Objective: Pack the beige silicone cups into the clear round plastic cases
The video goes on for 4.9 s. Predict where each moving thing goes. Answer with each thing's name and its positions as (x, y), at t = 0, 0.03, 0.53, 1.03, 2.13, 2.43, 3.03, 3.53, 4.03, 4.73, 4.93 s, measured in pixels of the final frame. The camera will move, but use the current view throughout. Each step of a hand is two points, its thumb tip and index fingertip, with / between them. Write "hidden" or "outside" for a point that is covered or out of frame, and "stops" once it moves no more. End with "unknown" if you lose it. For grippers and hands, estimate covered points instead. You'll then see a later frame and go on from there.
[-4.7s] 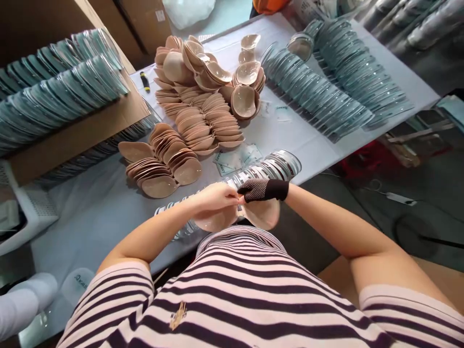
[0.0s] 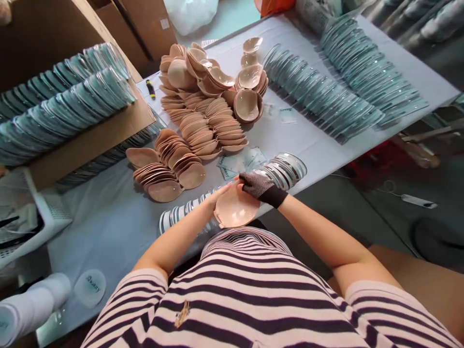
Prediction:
beige silicone cup pair: (236, 206) (236, 206) (235, 208) (216, 180) (283, 171) (282, 204) (281, 204) (259, 209) (254, 194) stops
small white sachet: hidden hidden hidden (224, 149) (277, 183) (277, 215) (275, 214) hidden hidden hidden hidden
right hand: (241, 184)/(234, 176) (240, 187)/(233, 181) (235, 168)/(230, 160) (229, 150)/(228, 151) (286, 189)/(281, 183) (288, 217)/(290, 204) (285, 218)/(290, 206) (261, 220)/(267, 206) (258, 203)/(260, 192) (258, 205)/(258, 203) (255, 201)/(254, 202)

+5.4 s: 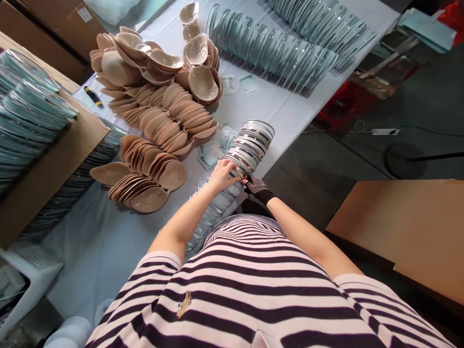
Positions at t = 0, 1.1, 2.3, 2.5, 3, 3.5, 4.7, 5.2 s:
beige silicone cup pair: hidden hidden (227, 204) (233, 207) (235, 214) (235, 207) (220, 191) (224, 204)
left hand: (237, 179)/(235, 170) (234, 167)/(234, 170) (216, 192)/(219, 199) (224, 198)/(224, 205) (228, 204)/(227, 211) (232, 202)/(233, 208) unknown
right hand: (242, 181)/(242, 182) (242, 177)/(243, 180) (223, 191)/(216, 185) (228, 192)/(230, 193) (231, 198)/(231, 201) (228, 182)/(228, 183) (215, 216)/(207, 217) (220, 199)/(206, 188)

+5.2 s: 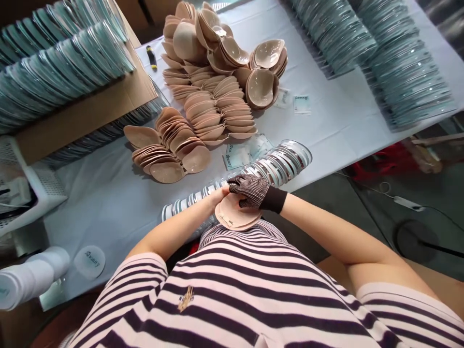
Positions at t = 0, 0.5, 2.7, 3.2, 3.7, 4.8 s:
beige silicone cup pair: (237, 212) (237, 200) (248, 210) (251, 210) (249, 211) (242, 205)
left hand: (239, 183)/(244, 191) (233, 185)/(239, 185) (242, 210)/(236, 200) (243, 209)/(240, 199) (242, 208)/(239, 198) (244, 196)/(242, 191)
right hand: (236, 205)/(226, 189) (240, 155)/(237, 149) (248, 215)/(244, 214) (264, 221)/(251, 213) (255, 219)/(251, 211) (249, 218)/(249, 205)

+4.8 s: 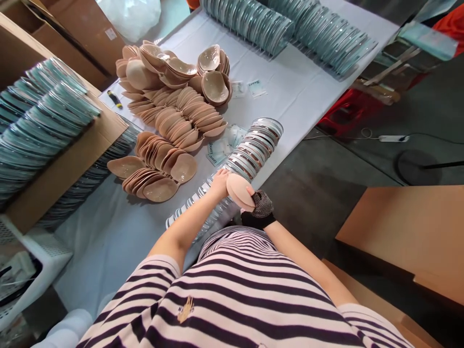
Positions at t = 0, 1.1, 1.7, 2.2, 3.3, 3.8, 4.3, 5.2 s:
beige silicone cup pair: (240, 191) (240, 179) (241, 178) (238, 179) hidden hidden hidden hidden
beige silicone cup pair: (173, 180) (173, 180) (173, 180) (173, 180) (173, 180) (175, 175) (200, 201) (222, 224)
left hand: (237, 181)/(234, 178) (234, 190)/(234, 183) (235, 188)/(235, 183) (237, 189)/(238, 182) (239, 175)/(233, 166) (178, 173)/(179, 177) (197, 189)/(199, 195) (219, 210)/(219, 213)

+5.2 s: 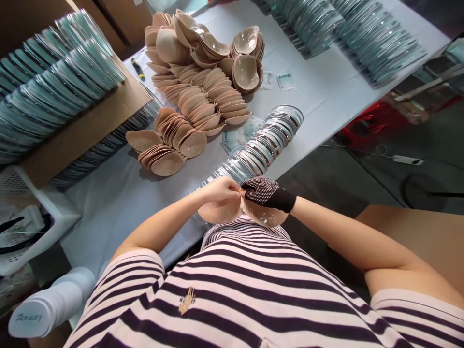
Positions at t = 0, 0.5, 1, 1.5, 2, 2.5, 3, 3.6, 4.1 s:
beige silicone cup pair: (242, 210) (240, 213) (239, 213) (248, 217) (244, 213) (223, 209) (223, 207) (216, 174) (210, 171)
left hand: (238, 196)/(236, 199) (238, 202)/(236, 205) (238, 199)/(238, 203) (251, 204)/(241, 208) (242, 208)/(247, 205) unknown
right hand: (242, 191)/(241, 194) (241, 196)/(244, 199) (242, 187)/(240, 190) (246, 200)/(250, 201) (255, 194)/(256, 196) (217, 197)/(206, 187) (229, 189)/(222, 180) (236, 137)/(233, 133) (225, 129)/(224, 130)

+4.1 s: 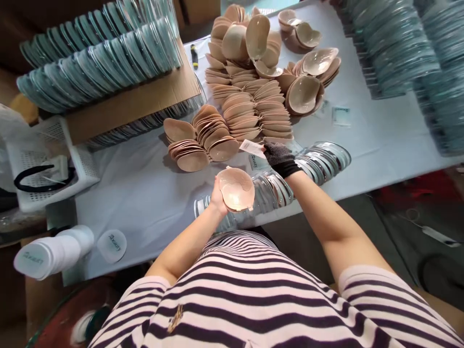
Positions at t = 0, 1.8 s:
beige silicone cup pair: (236, 189) (250, 201)
small white sachet: (252, 148) (248, 207)
left hand: (215, 177)/(238, 178) (244, 199)/(244, 198)
right hand: (264, 149)/(262, 149) (251, 213)/(253, 207)

